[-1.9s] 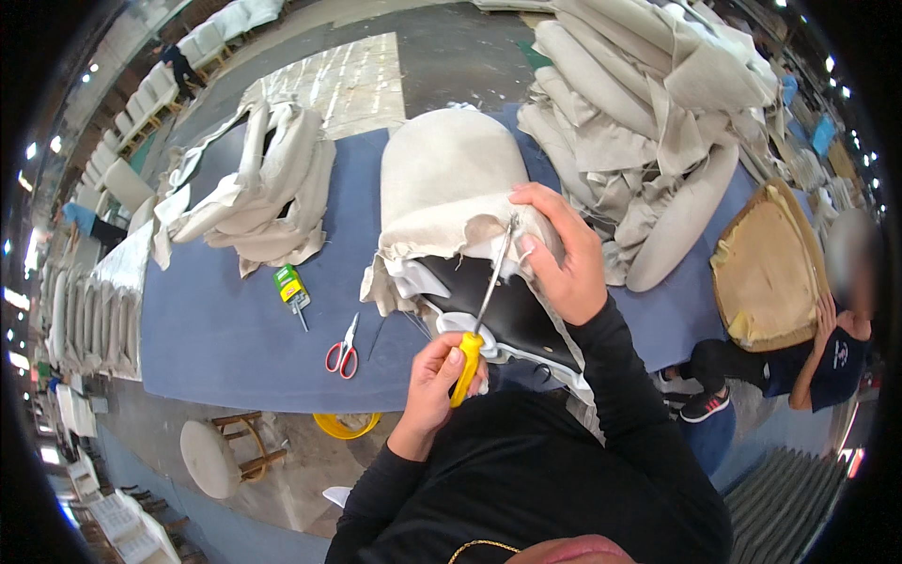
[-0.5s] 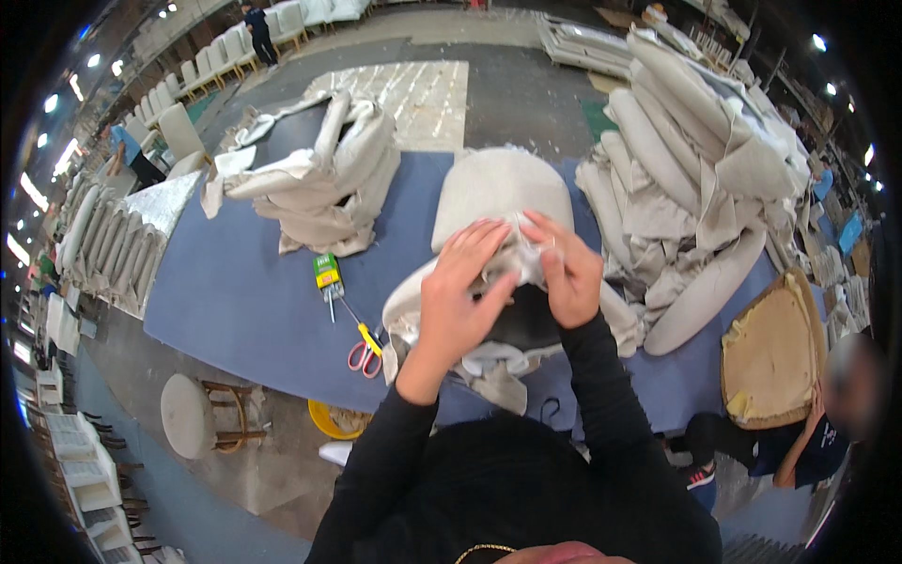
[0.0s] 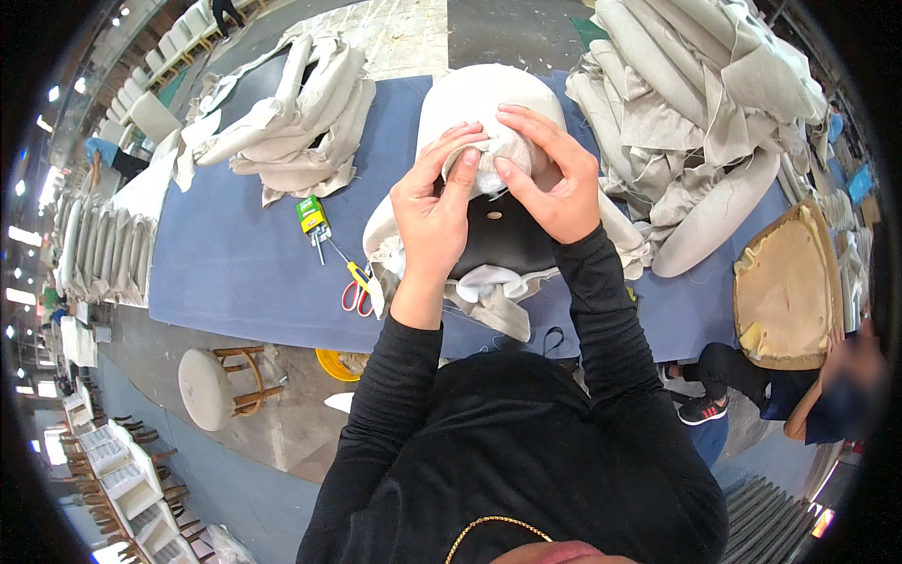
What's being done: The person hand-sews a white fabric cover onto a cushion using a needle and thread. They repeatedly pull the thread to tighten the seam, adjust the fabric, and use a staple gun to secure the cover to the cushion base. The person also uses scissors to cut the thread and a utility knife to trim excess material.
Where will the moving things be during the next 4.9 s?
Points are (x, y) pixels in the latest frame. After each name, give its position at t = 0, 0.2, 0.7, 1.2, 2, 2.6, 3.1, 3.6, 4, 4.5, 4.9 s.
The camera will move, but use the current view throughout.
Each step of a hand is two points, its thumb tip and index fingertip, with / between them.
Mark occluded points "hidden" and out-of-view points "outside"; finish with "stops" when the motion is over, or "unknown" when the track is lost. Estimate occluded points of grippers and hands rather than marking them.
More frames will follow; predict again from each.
black-backed seat cushion with loose beige cover: (493, 233) (491, 235) (481, 228) (479, 225) (442, 238) (521, 201) (515, 227) (464, 252) (450, 264) (453, 283) (444, 289)
wad of white stuffing: (488, 178) (481, 187) (454, 162) (416, 151) (443, 219) (400, 360) (386, 397) hidden hidden hidden hidden
left hand: (475, 152)/(481, 137) (466, 150)/(473, 136) (454, 180)/(434, 162) (443, 153)/(414, 149) (454, 221)/(437, 208) (388, 361)/(403, 364) (379, 395)/(379, 393) (381, 379)/(380, 379) (338, 343)/(327, 342) (444, 316)/(408, 268) (410, 330)/(385, 282)
right hand: (510, 160)/(505, 120) (507, 172)/(505, 131) (483, 162)/(491, 149) (460, 135)/(464, 141) (482, 145)/(476, 142) (624, 106)/(612, 92) (619, 141)/(626, 142) (577, 187)/(564, 167) (557, 196)/(545, 175) (559, 242)/(544, 213) (531, 233)/(516, 212)

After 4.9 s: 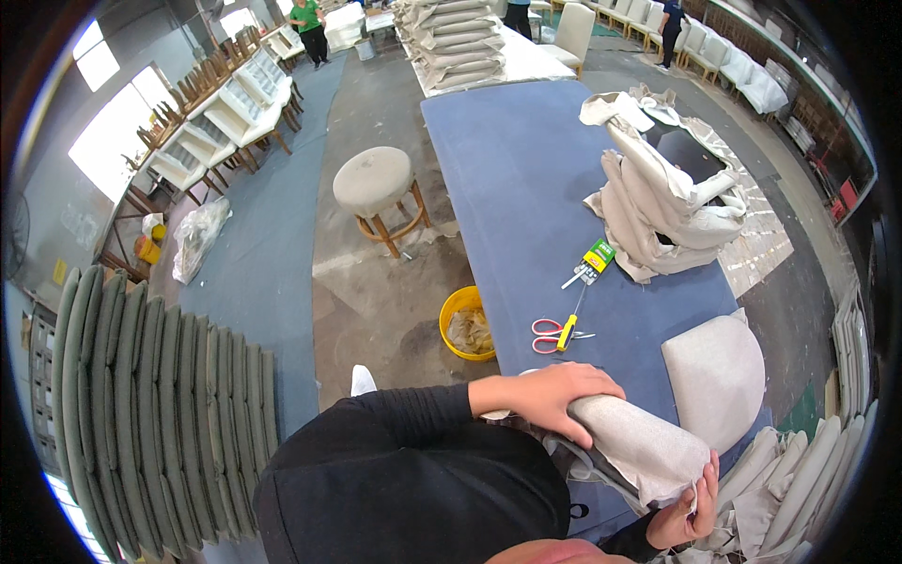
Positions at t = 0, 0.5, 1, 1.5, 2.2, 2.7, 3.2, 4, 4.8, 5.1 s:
black-backed seat cushion with loose beige cover: (631, 448) (615, 424) (644, 422) (647, 438) (662, 407) (625, 400) (601, 387) (611, 405) (611, 429) (629, 405)
left hand: (588, 433)/(618, 394) (560, 356)/(564, 370) (570, 319)/(568, 340) (595, 329)/(589, 345) (669, 362)/(676, 366) (661, 371)/(678, 362) (630, 374)/(650, 353) (592, 431)/(642, 378) (590, 460)/(645, 410) (589, 394)/(624, 346)
right hand: (688, 492)/(700, 476) (694, 466)/(708, 447) (708, 461)/(728, 443) (697, 486)/(724, 469) (720, 423)/(716, 390) (667, 394)/(667, 365) (638, 390)/(639, 365) (596, 445)/(616, 421) (601, 477)/(611, 459) (702, 486)/(710, 462)

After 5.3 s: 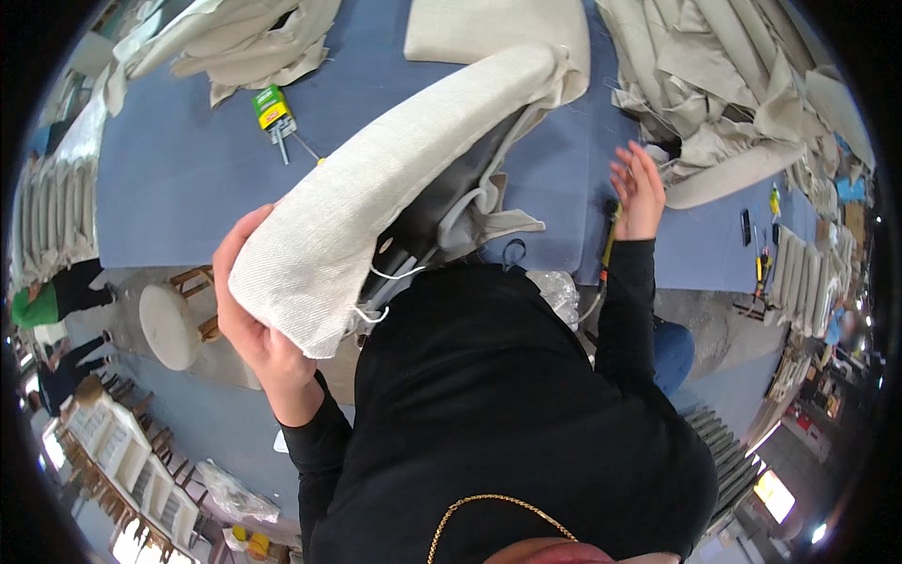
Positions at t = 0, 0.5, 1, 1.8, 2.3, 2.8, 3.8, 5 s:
black-backed seat cushion with loose beige cover: (395, 211) (332, 197) (363, 204) (471, 214) (462, 175) (586, 232) (489, 146) (494, 107)
yellow pneumatic staple gun: (613, 223) (613, 223) (613, 223) (622, 220) (675, 243) (657, 247) stops
beige covered seat cushion: (733, 173) (733, 173) (733, 173) (733, 173) (733, 173) (733, 173) (733, 173) (722, 190)
left hand: (304, 289)/(252, 213) (174, 318)/(184, 292) (218, 351)/(208, 315) (390, 327)/(310, 233) (307, 273)/(252, 201) (518, 336)/(472, 254) (463, 38)/outside outside
right hand: (638, 158)/(629, 143) (552, 228)/(553, 220) (511, 227)/(510, 220) (602, 238)/(624, 229) (660, 247)/(671, 246) (599, 188)/(588, 178) (614, 205)/(629, 204) (717, 149)/(764, 161)

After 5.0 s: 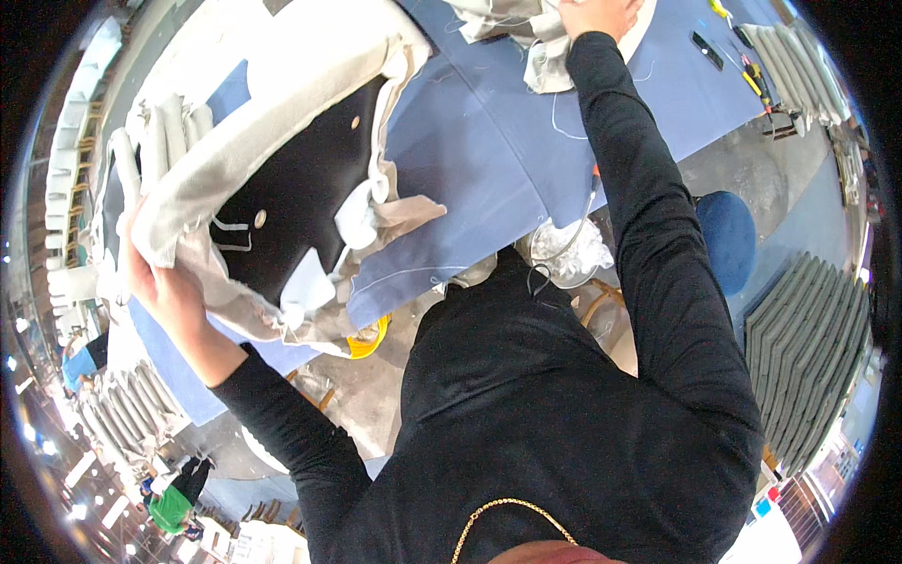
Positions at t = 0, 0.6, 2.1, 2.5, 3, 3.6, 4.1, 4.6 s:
black-backed seat cushion with loose beige cover: (289, 190) (310, 188) (319, 182) (302, 187) (268, 239) (290, 235) (313, 208) (346, 174)
beige covered seat cushion: (613, 31) (706, 54) (642, 35) stops
small cream wax block: hidden (543, 61) (525, 177) (503, 178) (397, 187) (308, 231) (334, 182) (414, 101)
left hand: (150, 233)/(147, 198) (187, 315)/(161, 270) (160, 279)/(161, 249) (191, 216)/(195, 160) (299, 247)/(259, 178) (344, 259)/(295, 182) (368, 219)/(321, 139) (432, 159)/(390, 75)
right hand: outside (740, 65)/(751, 25) (522, 176)/(526, 172) (548, 159)/(534, 157) (393, 174)/(382, 147) (312, 202)/(303, 190) (339, 158)/(324, 149) (420, 94)/(408, 83)

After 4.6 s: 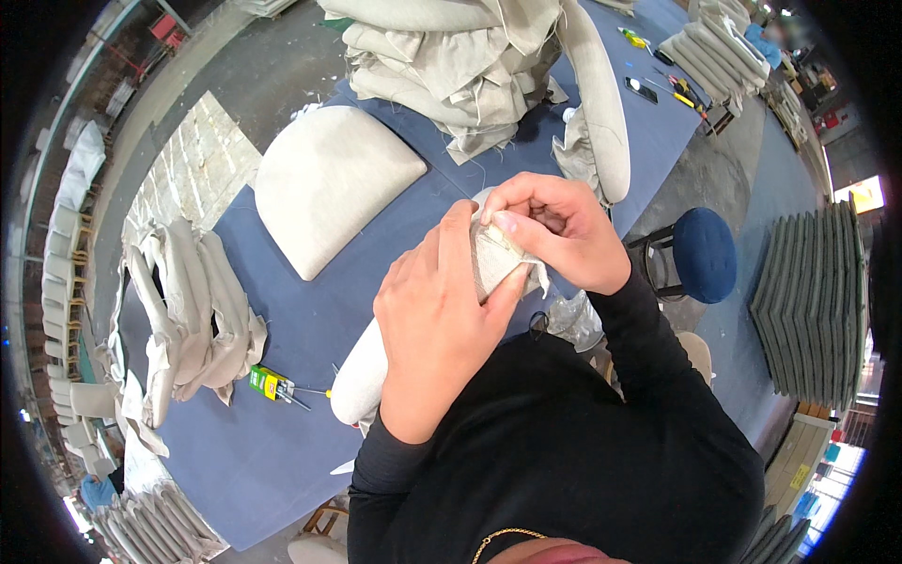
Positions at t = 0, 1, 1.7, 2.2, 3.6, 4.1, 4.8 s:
black-backed seat cushion with loose beige cover: (451, 289) (443, 305) (432, 262) (386, 285) (304, 347) (308, 345) (314, 345)
yellow pneumatic staple gun: (591, 214) (591, 214) (591, 214) (591, 214) (336, 341) (336, 339) (348, 340)
small cream wax block: (496, 228) (498, 245) (503, 242) (503, 262) stops
left hand: (512, 268)/(474, 210) (511, 276)/(473, 219) (360, 225)/(349, 185) (244, 347)/(216, 299) (268, 306)/(239, 283) stops
right hand: (500, 223)/(486, 215) (493, 231)/(484, 227) (507, 238)/(497, 240) (550, 237)/(554, 221) (371, 347)/(322, 299) (367, 354)/(326, 296) (383, 347)/(328, 300)

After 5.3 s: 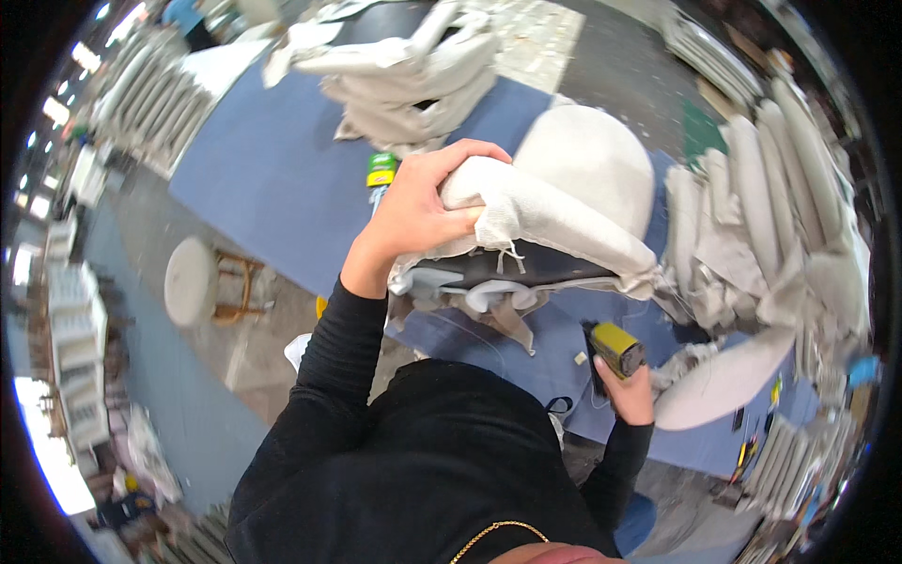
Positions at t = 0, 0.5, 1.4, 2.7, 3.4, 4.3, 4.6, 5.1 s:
black-backed seat cushion with loose beige cover: (514, 247) (499, 286) (499, 313) (582, 334) (597, 311) (575, 302) (568, 293) (573, 293)
long upholstery needle: hidden hidden hidden hidden hidden (472, 303) (512, 317) (510, 318)
left hand: (496, 210)/(496, 163) (446, 285)/(417, 231) (197, 418)/(268, 454) (435, 276)/(439, 259) (441, 302)/(440, 300) (479, 310)/(466, 317) (509, 324)/(493, 323) (513, 333)/(505, 323)
right hand: (596, 369)/(606, 353) (596, 343)/(646, 322) (542, 379)/(599, 337) (599, 387)/(656, 355) (688, 314)/(718, 313) (666, 263)/(712, 264) (654, 252)/(705, 252) (654, 274)/(709, 259)

